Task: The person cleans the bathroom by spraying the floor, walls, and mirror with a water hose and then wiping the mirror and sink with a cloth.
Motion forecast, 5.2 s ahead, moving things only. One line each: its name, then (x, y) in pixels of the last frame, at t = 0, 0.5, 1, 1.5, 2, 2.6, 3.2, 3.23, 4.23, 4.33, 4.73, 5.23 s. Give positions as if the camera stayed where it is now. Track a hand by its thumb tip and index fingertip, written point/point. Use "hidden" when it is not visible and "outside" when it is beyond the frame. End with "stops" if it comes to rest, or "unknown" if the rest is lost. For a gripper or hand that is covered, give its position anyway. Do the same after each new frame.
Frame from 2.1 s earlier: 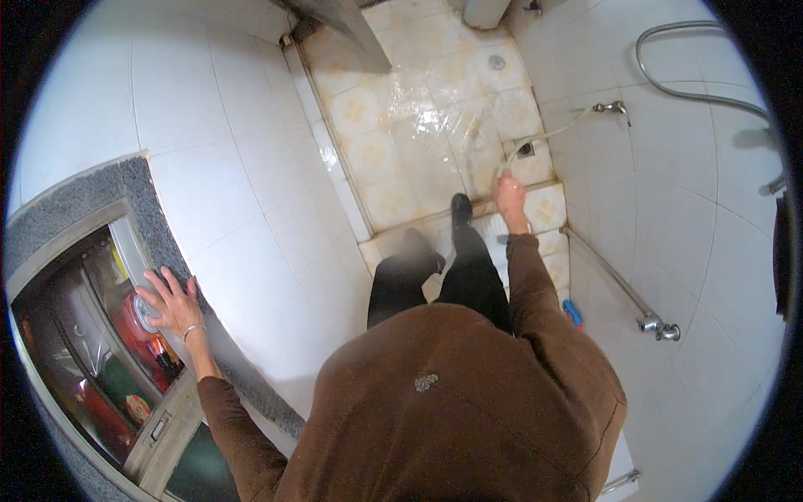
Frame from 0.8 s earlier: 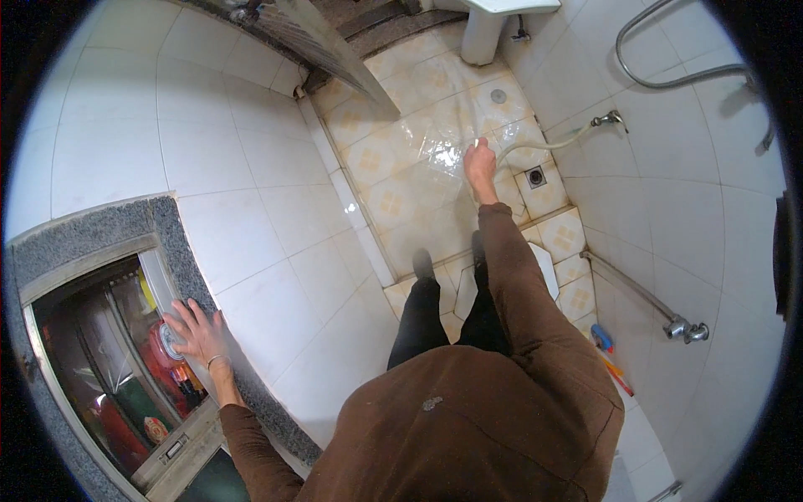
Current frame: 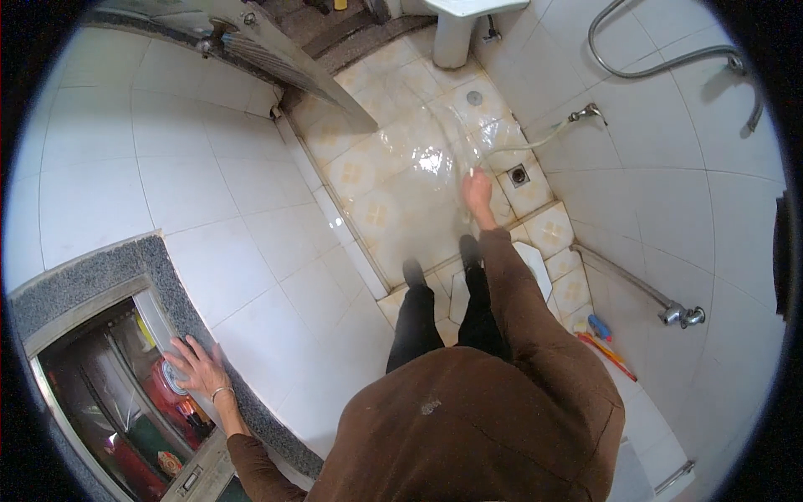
pale yellow water hose: (497, 151) (504, 159) (499, 162) (494, 143) (475, 129) (464, 136) (493, 124) (494, 123) (470, 99) (471, 107) (452, 120) (453, 138)
louvered door with green flower glass and brass knob: (276, 53) (276, 53) (276, 53) (276, 53) (250, 37) (168, 93) (157, 113) (157, 111) (156, 104) (156, 104) (156, 107) (155, 111)
left hand: (209, 347)/(184, 335) (209, 350)/(186, 337) (208, 348)/(182, 334) (226, 305)/(206, 296) (309, 55)/(303, 35) (234, 137)/(228, 125) (209, 153)/(206, 146) stops
right hand: (467, 173)/(470, 171) (488, 180)/(490, 182) (458, 191)/(461, 188) (437, 133)/(443, 131) (409, 109)/(414, 108) (411, 130)/(416, 127) (454, 98)/(462, 98) (454, 99)/(462, 99) (424, 76)/(433, 70) (421, 77)/(430, 72) (397, 119)/(403, 115) (391, 136)/(394, 128)

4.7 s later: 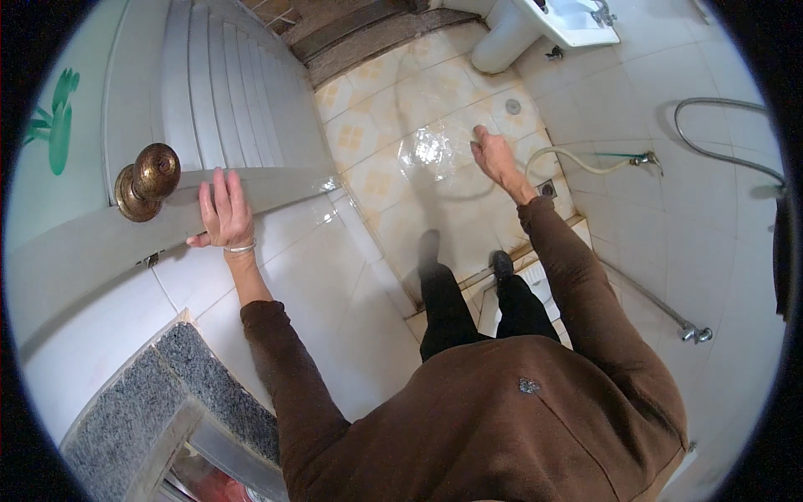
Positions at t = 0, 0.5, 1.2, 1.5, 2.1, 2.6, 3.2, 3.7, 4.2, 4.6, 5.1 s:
pale yellow water hose: (538, 153) (541, 175) (541, 155) (539, 163) (555, 163) (518, 169) (515, 166) (509, 164) (517, 179) (527, 177) (509, 192)
louvered door with green flower glass and brass knob: (153, 107) (151, 114) (151, 112) (144, 113) (151, 113) (154, 94) (163, 86) (176, 87) stops
left hand: (225, 181)/(232, 173) (225, 182)/(234, 171) (227, 181)/(234, 173) (228, 184)/(234, 175) (231, 181)/(235, 175) (219, 193)/(223, 183) (214, 194)/(218, 186) (214, 192)/(222, 184) (216, 193)/(216, 179) (442, 245)/(433, 213) (476, 246)/(476, 239)
right hand: (475, 142)/(480, 137) (468, 161)/(471, 152) (491, 137)/(497, 130) (478, 140)/(484, 129) (522, 163)/(528, 160) (461, 175)/(467, 171) (441, 171)/(443, 159) (410, 185)/(412, 174) (475, 186)/(472, 187) (494, 188)/(490, 186) (427, 203)/(425, 200)

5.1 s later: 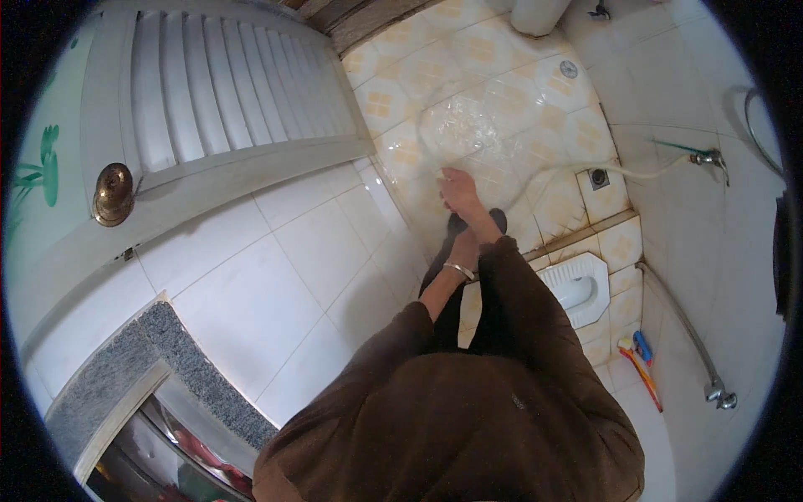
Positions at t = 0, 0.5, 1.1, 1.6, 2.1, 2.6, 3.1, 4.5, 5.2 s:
pale yellow water hose: (537, 176) (538, 170) (546, 174) (543, 172) (548, 186) (546, 180) (551, 168) (554, 154) (577, 183)
left hand: (491, 237)/(493, 228) (473, 215)/(478, 215) (479, 211)/(491, 209) (480, 194)/(494, 190) (477, 202)/(489, 200) (470, 196)/(479, 194) (472, 189)/(475, 185) (474, 180)/(475, 176) (468, 227)/(471, 205)
right hand: (440, 182)/(438, 179) (417, 176)/(412, 167) (431, 171)/(426, 160) (440, 156)/(434, 147) (443, 161)/(438, 151) (430, 153)/(429, 144) (446, 138)/(443, 131) (489, 114)/(490, 111) (514, 163)/(512, 159)

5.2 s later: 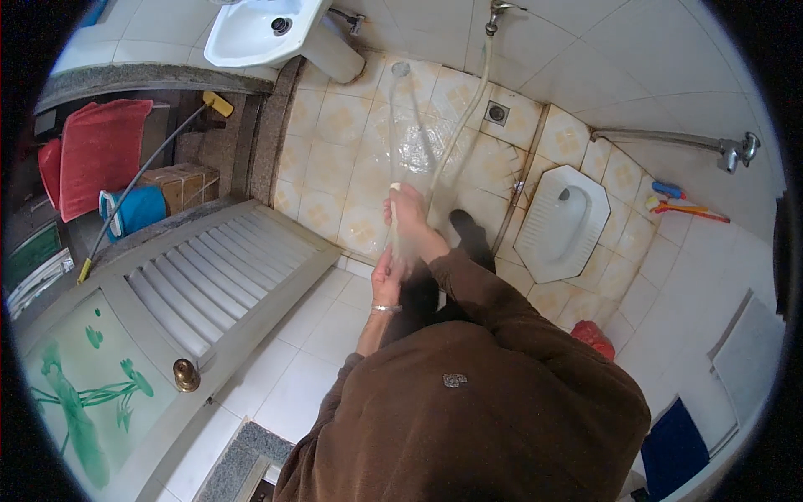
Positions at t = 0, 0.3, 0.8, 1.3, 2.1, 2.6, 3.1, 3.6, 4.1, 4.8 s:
pale yellow water hose: (447, 153) (455, 146) (421, 166) (401, 155) (356, 146) (352, 161) (336, 125) (322, 98) (311, 75) (318, 62)
left hand: (400, 256)/(395, 240) (417, 271)/(415, 249) (402, 261)/(412, 255) (375, 241)/(376, 235) (366, 218)/(385, 209) (319, 240)/(334, 250) (300, 209)/(315, 216) (285, 166)/(298, 175) (268, 127)/(276, 130) (261, 110)/(271, 119)
right hand: (391, 189)/(389, 188) (431, 196)/(429, 194) (382, 199)/(379, 194) (376, 187)/(373, 190) (501, 220)/(492, 216) (426, 310)/(419, 304) (395, 255)/(391, 249) (381, 222)/(376, 217) (337, 174)/(331, 171) (333, 164)/(327, 160)

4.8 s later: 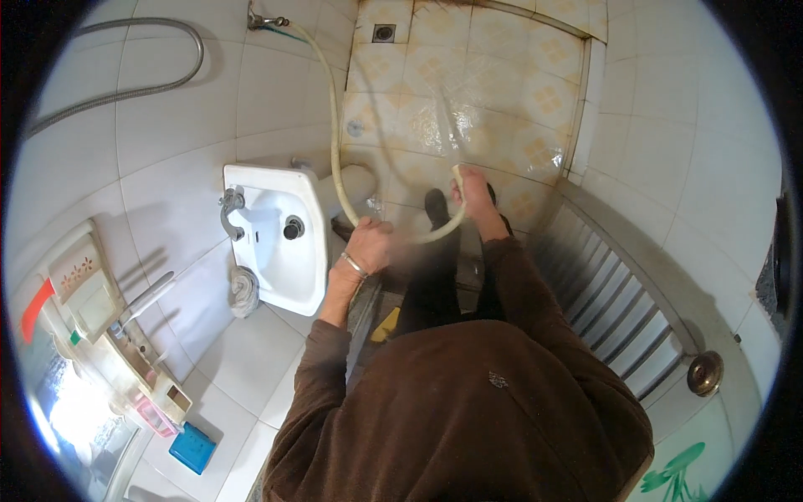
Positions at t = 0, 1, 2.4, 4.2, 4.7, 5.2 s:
pale yellow water hose: (338, 179) (327, 182) (356, 170) (344, 182) (361, 171) (353, 177)
left hand: (390, 243)/(402, 231) (379, 248)/(387, 233) (418, 230)/(429, 216) (391, 239)/(403, 227) (419, 231)/(429, 220) (417, 217)/(421, 201)
right hand: (461, 164)/(458, 171) (440, 152)/(429, 157) (499, 154)/(491, 157) (449, 139)/(443, 147) (494, 144)/(486, 152) (449, 92)/(444, 99)

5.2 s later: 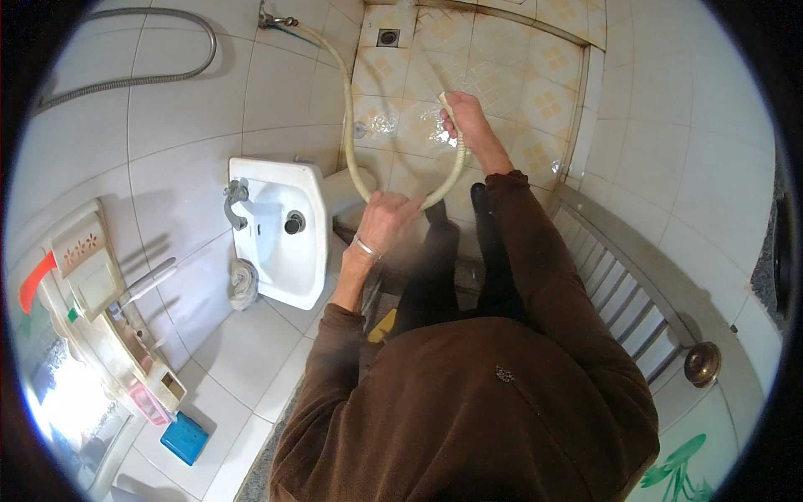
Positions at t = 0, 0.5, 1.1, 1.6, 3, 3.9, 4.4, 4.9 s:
pale yellow water hose: (354, 173) (332, 182) (340, 188) (351, 169) (369, 159) (412, 156) (419, 137) (438, 136)
left hand: (416, 214)/(420, 198) (382, 234)/(388, 219) (383, 245)/(391, 231) (401, 240)/(414, 228) (431, 239)/(434, 225) (476, 207)/(483, 191) (488, 173)/(496, 157) (498, 175)/(506, 161)
right hand: (448, 94)/(443, 101) (418, 125)/(412, 132) (429, 150)/(426, 152) (499, 167)/(489, 175) (513, 188)/(502, 192) (617, 193)/(606, 191) (643, 191)/(630, 179) (636, 239)/(642, 217)

